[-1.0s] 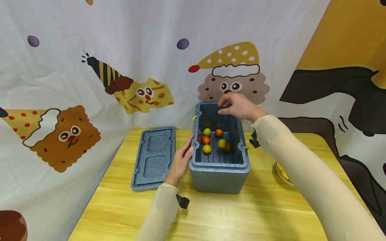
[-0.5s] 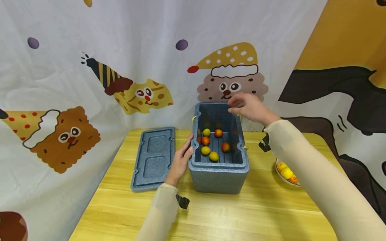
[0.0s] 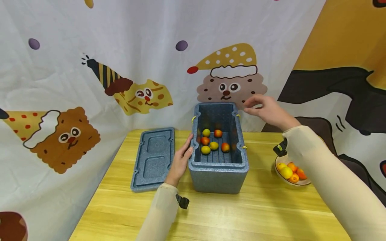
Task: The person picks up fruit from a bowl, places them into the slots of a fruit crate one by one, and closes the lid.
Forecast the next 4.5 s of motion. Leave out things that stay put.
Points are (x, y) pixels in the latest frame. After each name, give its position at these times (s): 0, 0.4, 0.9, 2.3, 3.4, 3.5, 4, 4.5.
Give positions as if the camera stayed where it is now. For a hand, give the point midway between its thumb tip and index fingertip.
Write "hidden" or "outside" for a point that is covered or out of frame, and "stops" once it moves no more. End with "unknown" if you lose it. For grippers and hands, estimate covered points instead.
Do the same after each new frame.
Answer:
small orange tangerine: (294, 178) (294, 178) (294, 178) (294, 178) (294, 178) (294, 178) (294, 179) (300, 168)
right hand: (247, 108) (273, 109) (297, 124) (298, 164) (298, 175) (298, 175) (298, 174) (301, 170)

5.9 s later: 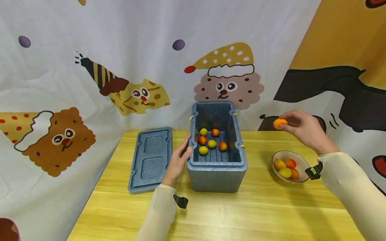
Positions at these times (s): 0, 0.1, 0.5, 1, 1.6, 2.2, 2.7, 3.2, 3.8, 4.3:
small orange tangerine: (280, 124) (276, 122) (255, 113) (237, 108) (226, 105) (221, 110) (220, 116) (217, 133) stops
right hand: (281, 122) (277, 120) (255, 111) (237, 107) (225, 105) (218, 110) (216, 115) (218, 114) (233, 111) (262, 112)

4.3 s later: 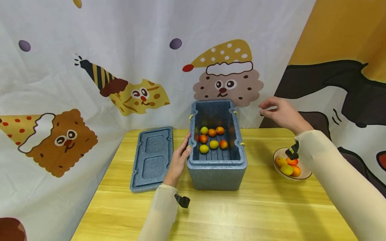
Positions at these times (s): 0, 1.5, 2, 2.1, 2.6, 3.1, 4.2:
right hand: (261, 110) (291, 152) (290, 159) (290, 160) (290, 162) (290, 162) (292, 158)

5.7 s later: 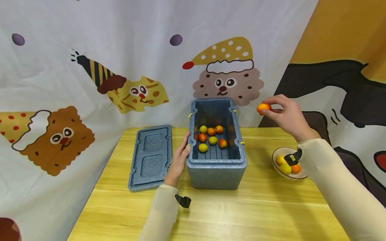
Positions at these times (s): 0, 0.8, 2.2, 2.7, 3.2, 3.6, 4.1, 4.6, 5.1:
red-orange peach: (264, 109) (236, 103) (213, 119) (211, 144) stops
right hand: (264, 108) (236, 100) (213, 117) (212, 117) (219, 115) (236, 109) (268, 114) (281, 128) (291, 145)

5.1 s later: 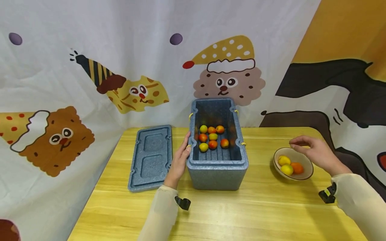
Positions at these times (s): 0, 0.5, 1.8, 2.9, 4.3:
red-orange peach: (297, 168) (297, 168) (295, 165) (297, 163) (267, 108)
right hand: (293, 145) (297, 157) (294, 168) (296, 164) (266, 108)

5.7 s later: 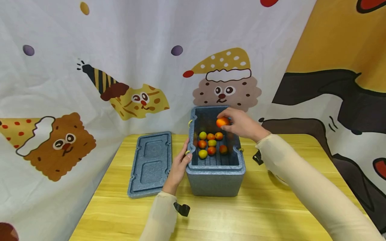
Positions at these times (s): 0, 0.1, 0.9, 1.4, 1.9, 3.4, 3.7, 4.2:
red-orange peach: (223, 123) (221, 124) (218, 125) (213, 162) hidden hidden hidden hidden
right hand: (220, 123) (219, 124) (215, 126) (222, 123) (247, 118) (290, 155) (289, 165) (287, 171)

